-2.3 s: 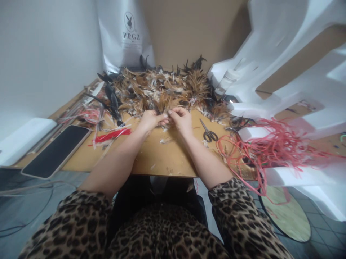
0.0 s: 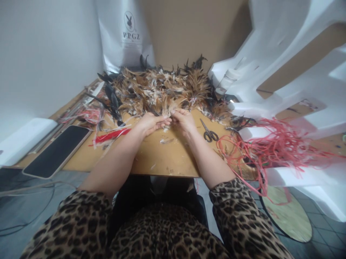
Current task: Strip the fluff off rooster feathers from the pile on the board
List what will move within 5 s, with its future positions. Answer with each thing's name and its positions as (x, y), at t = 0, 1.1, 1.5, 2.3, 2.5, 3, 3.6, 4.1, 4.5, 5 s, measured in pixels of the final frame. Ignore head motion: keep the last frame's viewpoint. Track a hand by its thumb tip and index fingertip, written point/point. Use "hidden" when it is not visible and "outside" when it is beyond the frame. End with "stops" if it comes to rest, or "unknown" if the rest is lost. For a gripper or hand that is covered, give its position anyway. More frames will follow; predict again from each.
bunch of brown rooster feathers: (165, 110) (166, 112) (166, 112) (167, 112) (168, 112) (170, 111) (173, 110) (166, 107) (169, 109) (170, 109)
left hand: (169, 117)/(169, 118) (169, 119)/(169, 121) (169, 120)/(170, 121) (173, 125)/(171, 127) (172, 127)/(170, 128) (171, 127)/(170, 131) (170, 126)/(170, 128) (166, 115)/(165, 118) (170, 117)/(166, 121) (170, 118)/(169, 121)
right hand: (171, 111)/(174, 114) (169, 112)/(172, 116) (168, 112)/(172, 116) (168, 119)/(171, 120) (166, 122)/(169, 122) (165, 119)/(168, 120) (168, 117)/(170, 119) (164, 120)/(166, 115) (166, 121)/(169, 121) (170, 114)/(171, 117)

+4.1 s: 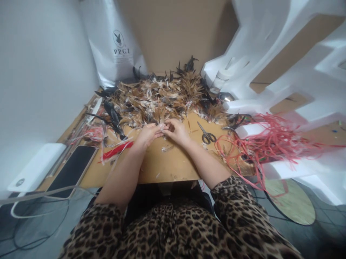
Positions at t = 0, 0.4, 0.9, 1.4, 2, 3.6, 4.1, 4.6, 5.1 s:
thin pale tying string: hidden hidden hidden hidden hidden hidden hidden (166, 140) (165, 129)
right hand: (163, 130)/(164, 124) (164, 130)/(167, 129) (167, 124)/(169, 126) (165, 127)/(165, 123) (164, 128)/(166, 124) (144, 138)/(143, 140) (131, 129)/(130, 131) (152, 128)/(153, 127) (175, 125)/(172, 125)

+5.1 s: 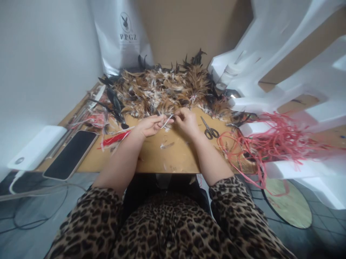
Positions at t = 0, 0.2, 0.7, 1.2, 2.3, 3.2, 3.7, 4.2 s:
bunch of brown rooster feathers: (168, 112) (168, 113) (168, 114) (169, 115) (169, 118) (170, 114) (176, 118) (171, 113)
left hand: (163, 118)/(165, 118) (164, 118)/(166, 118) (164, 116)/(165, 117) (170, 122)/(167, 126) (171, 130)/(169, 134) (166, 115)/(167, 119) (174, 126)/(172, 131) (168, 117)/(170, 118)
right hand: (178, 116)/(176, 117) (178, 116)/(176, 117) (172, 120)/(172, 121) (173, 118)/(170, 119) (171, 123)/(169, 126) (169, 119)/(168, 122) (174, 118)/(174, 121) (172, 115)/(173, 119)

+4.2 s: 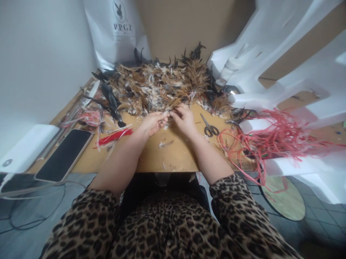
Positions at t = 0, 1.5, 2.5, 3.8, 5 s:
left hand: (167, 115)/(169, 116) (171, 119)/(171, 122) (167, 116)/(169, 117) (172, 116)/(170, 116) (173, 123)/(171, 124)

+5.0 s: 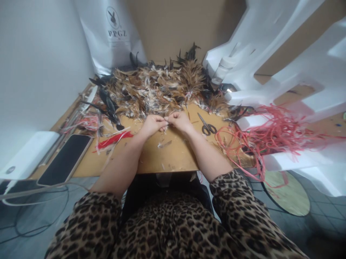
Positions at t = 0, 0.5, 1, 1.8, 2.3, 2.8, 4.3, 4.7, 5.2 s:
left hand: (170, 123)/(168, 125) (165, 119)/(164, 120) (164, 121)/(163, 120) (165, 125)/(164, 123) (161, 122)/(164, 122) (162, 121)/(164, 122) (158, 122)/(157, 123) (160, 123)/(166, 119) (168, 126)/(168, 124)
right hand: (163, 118)/(169, 122) (166, 119)/(167, 118) (166, 121)/(166, 122) (166, 125)/(163, 121) (165, 124)/(164, 122) (167, 122)/(166, 122) (171, 121)/(169, 123) stops

